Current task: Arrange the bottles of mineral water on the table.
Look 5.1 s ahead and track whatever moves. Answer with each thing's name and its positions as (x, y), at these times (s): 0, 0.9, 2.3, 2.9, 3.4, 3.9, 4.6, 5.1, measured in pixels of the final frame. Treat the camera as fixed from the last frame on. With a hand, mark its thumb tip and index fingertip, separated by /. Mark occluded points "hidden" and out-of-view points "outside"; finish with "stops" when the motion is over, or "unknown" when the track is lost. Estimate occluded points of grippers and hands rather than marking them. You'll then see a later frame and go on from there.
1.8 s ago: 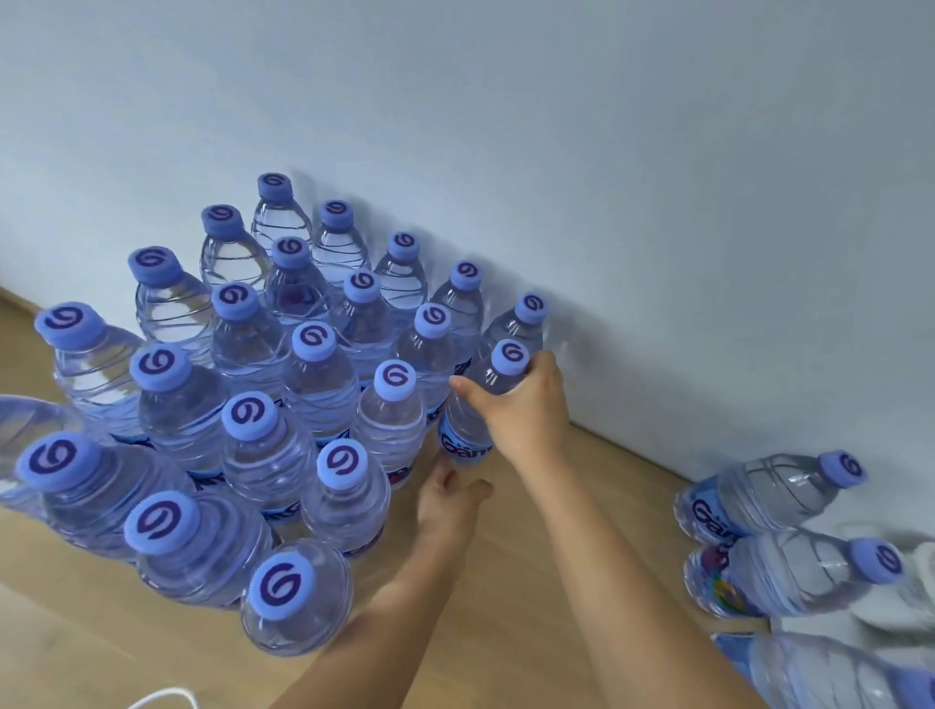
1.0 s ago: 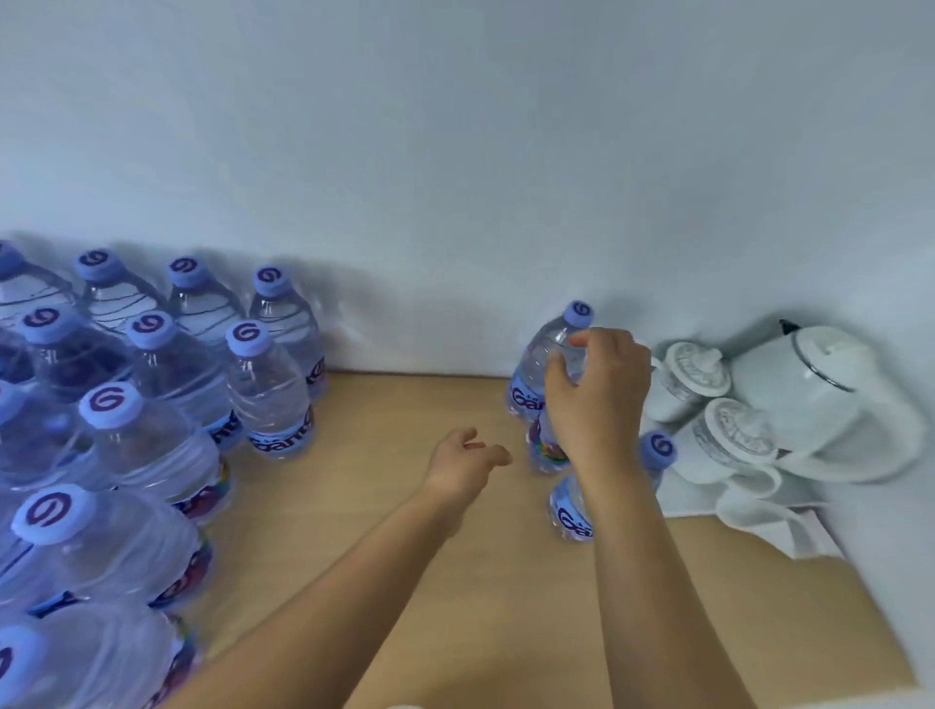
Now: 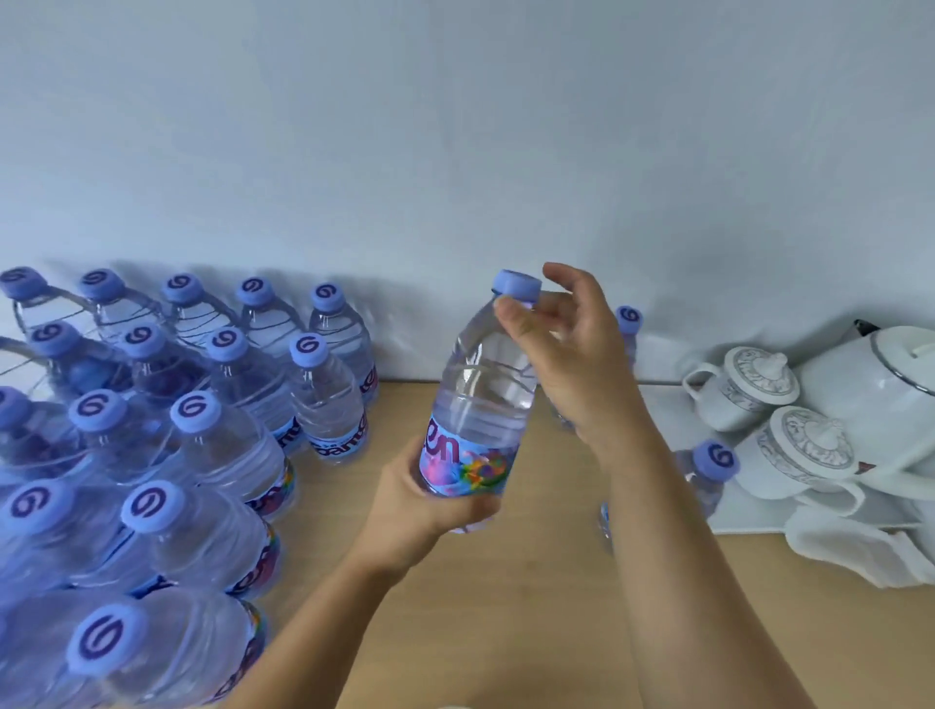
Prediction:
water bottle with blue cap: (482, 402) (373, 413) (308, 450) stops
water bottle with blue cap: (684, 487) (684, 487) (684, 487) (662, 500) (569, 491) (353, 529) (288, 544) (290, 531)
left hand: (501, 515)/(481, 461) (413, 524)/(363, 465) (416, 560)/(386, 554) (636, 570)/(603, 507) (582, 640)/(546, 562) (384, 639)/(352, 598) (354, 634)/(333, 590) (386, 583)/(388, 568)
right hand: (489, 303)/(521, 276) (342, 380)/(373, 369) (438, 426)/(478, 403) (650, 453)/(674, 465) (568, 467)/(569, 428) (310, 569)/(337, 474) (266, 583)/(273, 491) (297, 575)/(323, 456)

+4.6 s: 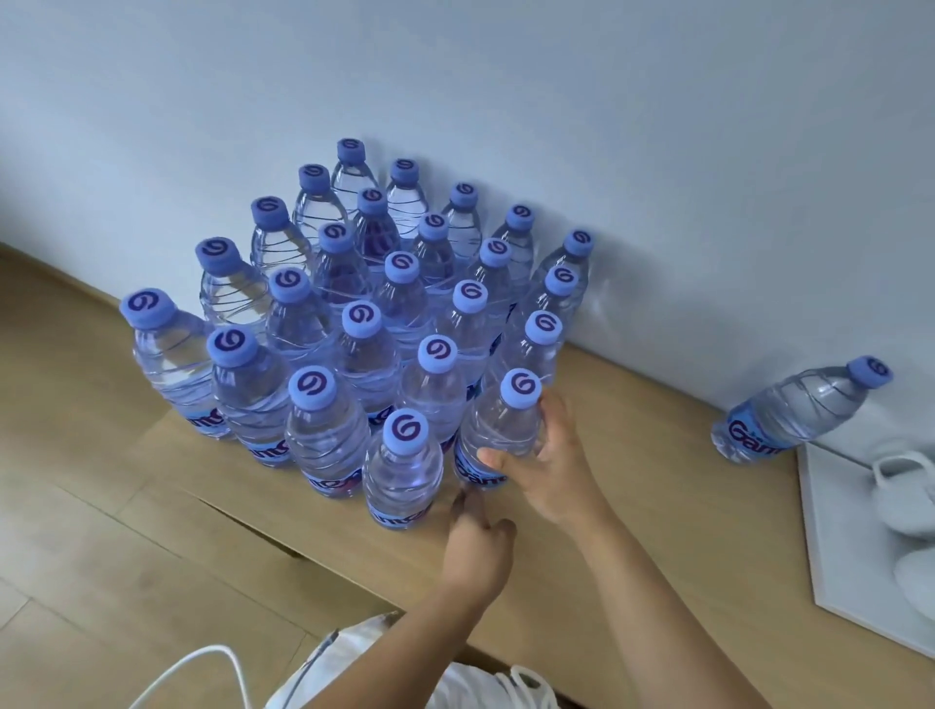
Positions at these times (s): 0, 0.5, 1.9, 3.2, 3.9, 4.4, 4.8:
water bottle with blue cap: (796, 411) (796, 411) (804, 480) (476, 504) (467, 513) (480, 503) (485, 500)
left hand: (499, 530)/(483, 490) (543, 504)/(537, 493) (789, 571)/(752, 514) (428, 607)/(431, 523) (383, 538)/(385, 500) (410, 506)/(356, 524) (351, 529)/(309, 520)
right hand: (477, 452)/(507, 383) (514, 456)/(559, 373) (835, 431)/(816, 421) (443, 495)/(506, 469) (416, 506)/(499, 470) (409, 528)/(499, 501) (402, 547)/(520, 513)

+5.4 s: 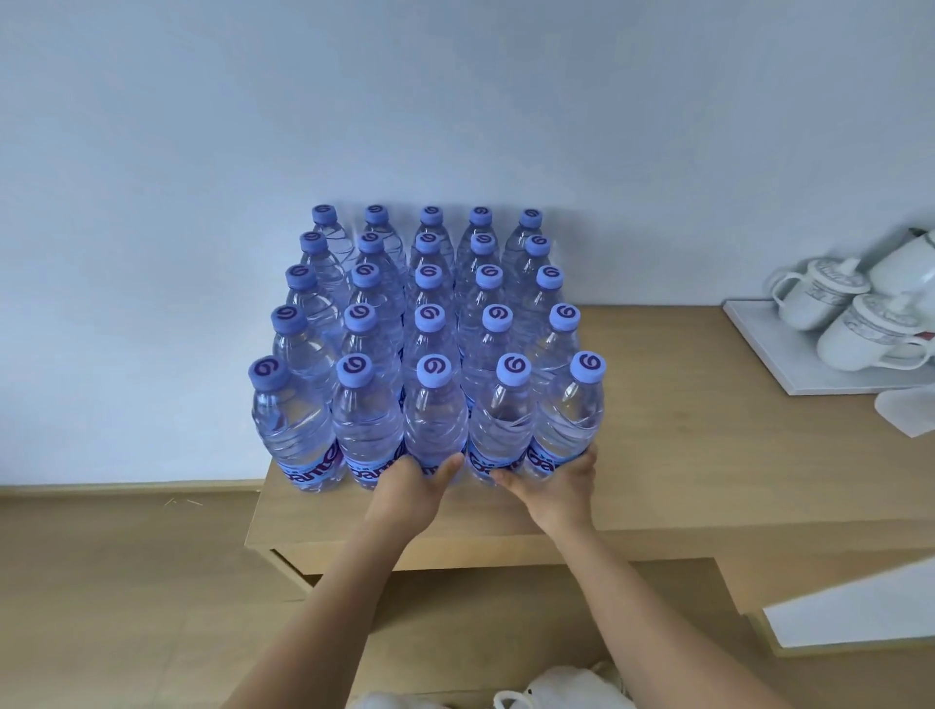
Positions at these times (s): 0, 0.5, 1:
left hand: (458, 450)/(430, 487) (385, 458)/(248, 430) (387, 449)/(254, 426)
right hand: (489, 473)/(577, 437) (463, 472)/(586, 456) (457, 477)/(580, 450)

